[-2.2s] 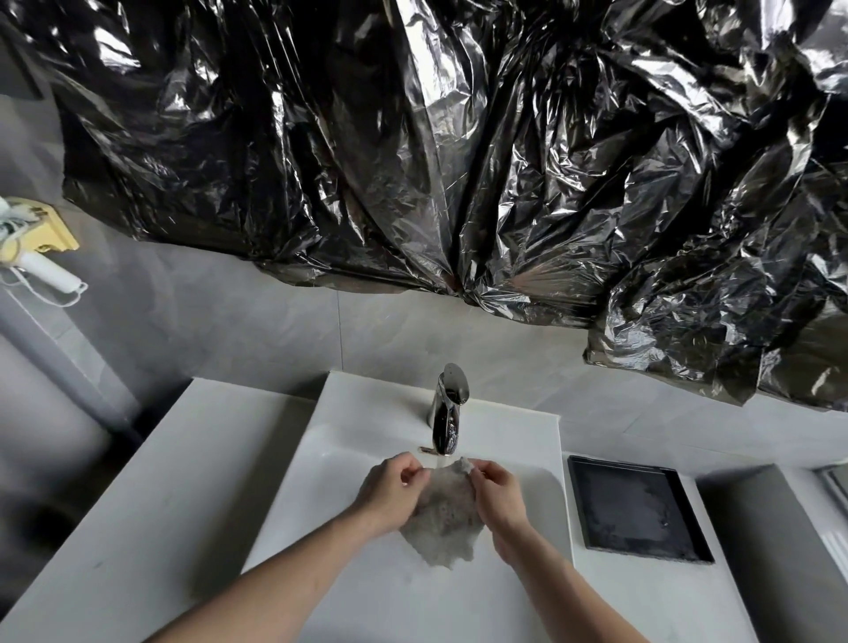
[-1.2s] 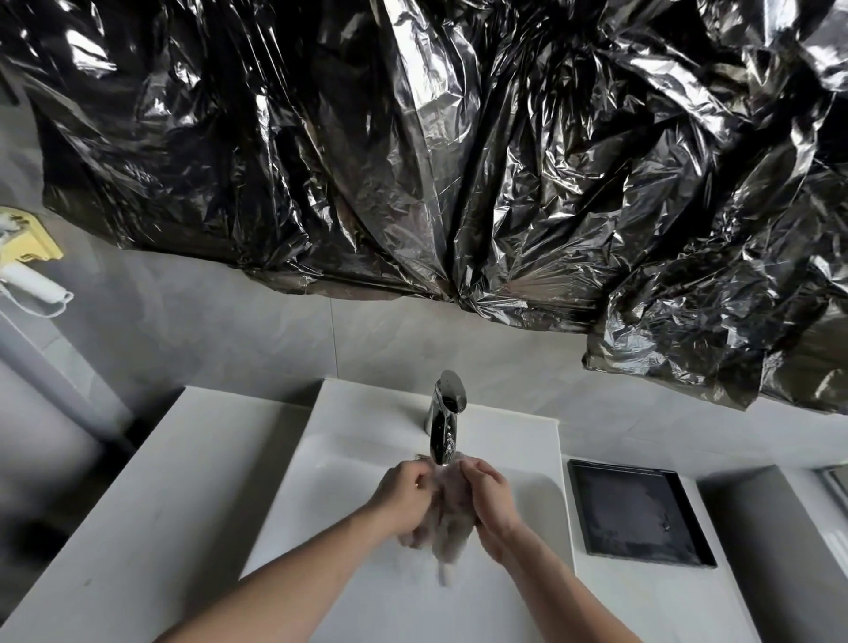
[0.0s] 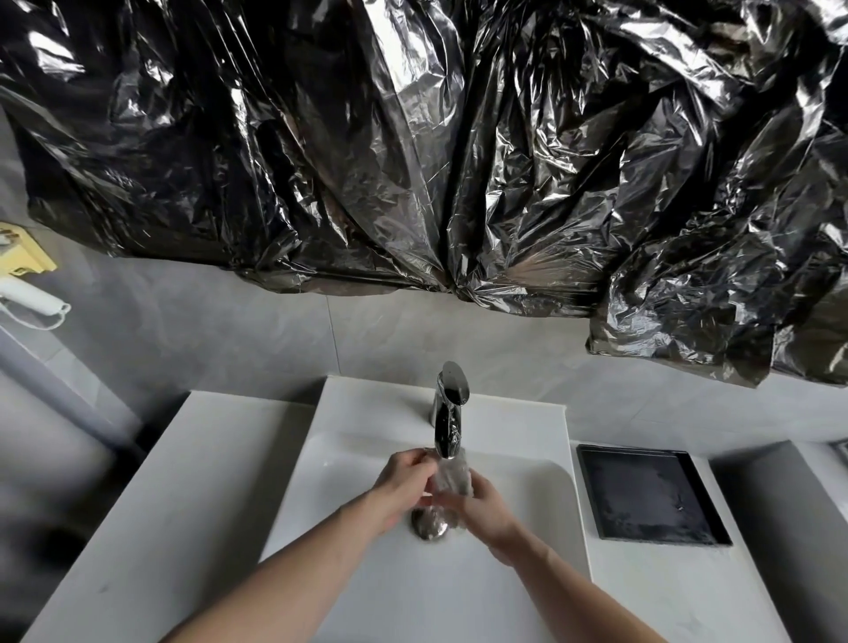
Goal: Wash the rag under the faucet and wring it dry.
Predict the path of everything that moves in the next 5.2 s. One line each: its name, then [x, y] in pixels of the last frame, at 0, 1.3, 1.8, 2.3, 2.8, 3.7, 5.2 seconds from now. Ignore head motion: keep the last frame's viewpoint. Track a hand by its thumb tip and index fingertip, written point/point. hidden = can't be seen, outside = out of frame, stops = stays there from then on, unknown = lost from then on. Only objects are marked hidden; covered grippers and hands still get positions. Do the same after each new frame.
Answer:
left hand: [436, 458]/[444, 472] [430, 489]/[451, 483] [429, 474]/[440, 468] [451, 458]/[442, 484] [424, 466]/[430, 461] [440, 462]/[439, 470] [437, 458]/[426, 485]
right hand: [434, 502]/[433, 486] [423, 473]/[430, 484] [445, 501]/[446, 506] [451, 481]/[458, 474] [424, 491]/[427, 491] [439, 510]/[442, 485] [428, 506]/[425, 492]

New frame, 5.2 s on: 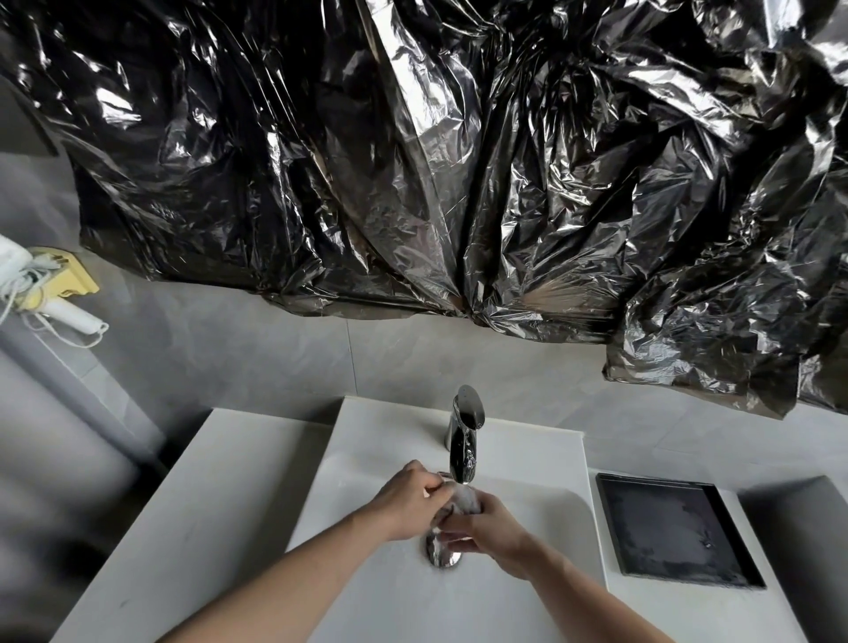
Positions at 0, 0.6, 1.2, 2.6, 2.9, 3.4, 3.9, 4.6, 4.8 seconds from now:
grey rag: [460, 504] [456, 498] [456, 504] [453, 562] [462, 564] [475, 566] [472, 538] [467, 575] [468, 589]
left hand: [452, 483]/[441, 510] [447, 445]/[487, 406] [443, 465]/[484, 408] [430, 551]/[432, 552] [441, 578]/[438, 575] [454, 570]/[473, 546] [442, 560]/[450, 551] outside/[458, 625] outside/[457, 634]
right hand: [442, 532]/[439, 518] [437, 517]/[432, 520] [432, 517]/[434, 526] [476, 574]/[466, 578] [481, 582]/[480, 586] [447, 641]/[468, 603] [496, 561]/[477, 553] [476, 577]/[492, 581] [492, 601]/[491, 596]

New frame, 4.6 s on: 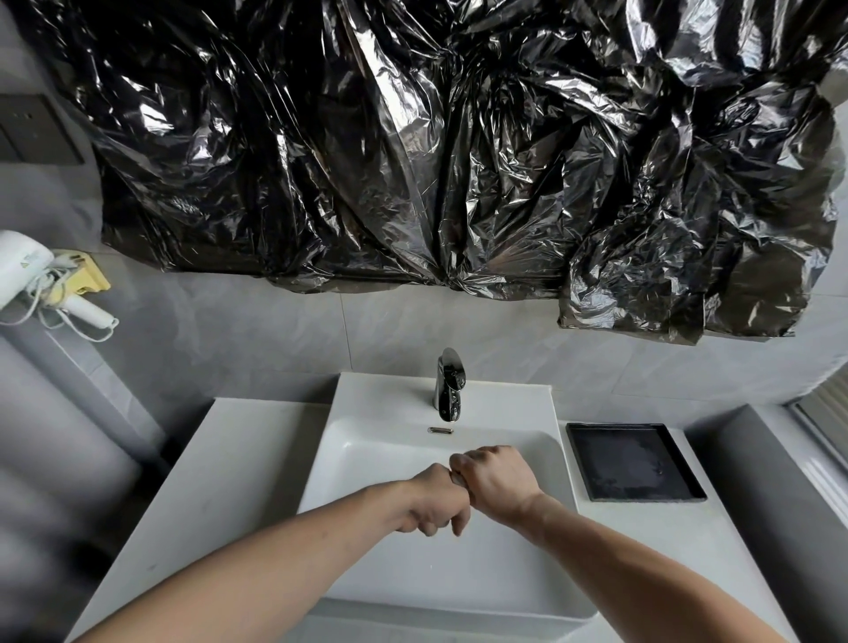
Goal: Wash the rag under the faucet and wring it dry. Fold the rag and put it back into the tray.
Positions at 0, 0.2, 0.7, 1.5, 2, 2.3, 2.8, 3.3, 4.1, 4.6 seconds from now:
grey rag: [458, 479] [460, 489] [448, 516] [395, 600] [376, 617] [327, 624] outside outside outside outside
left hand: [452, 530]/[453, 511] [457, 541]/[453, 516] [425, 512]/[433, 503] [368, 567]/[384, 567] [346, 607]/[346, 585] [333, 595]/[353, 601] [354, 640]/[355, 618] outside outside outside
right hand: [466, 485]/[479, 482] [480, 501]/[478, 494] [443, 538]/[455, 516] [433, 592]/outside [410, 607]/[428, 637] [442, 635]/outside [421, 626]/outside outside outside outside

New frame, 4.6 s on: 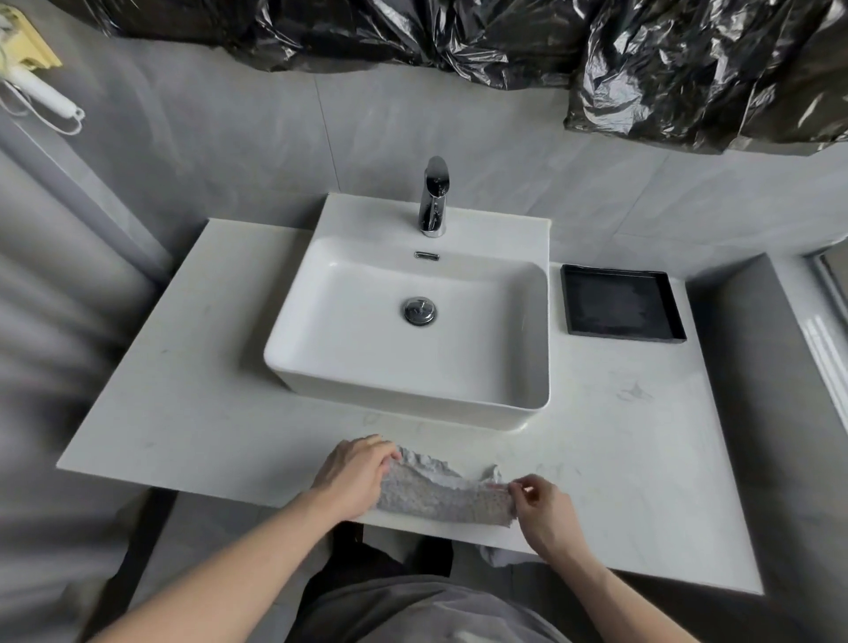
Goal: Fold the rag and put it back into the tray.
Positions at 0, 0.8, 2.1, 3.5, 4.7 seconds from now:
grey rag: [444, 493] [433, 487] [390, 471] [597, 424] [629, 291]
left hand: [384, 463]/[402, 453] [367, 516]/[405, 481] [335, 477]/[361, 465] [555, 416]/[545, 410] [617, 277]/[603, 273]
right hand: [514, 483]/[509, 495] [497, 494]/[498, 488] [413, 484]/[440, 472] [616, 423]/[611, 407] [654, 287]/[651, 279]

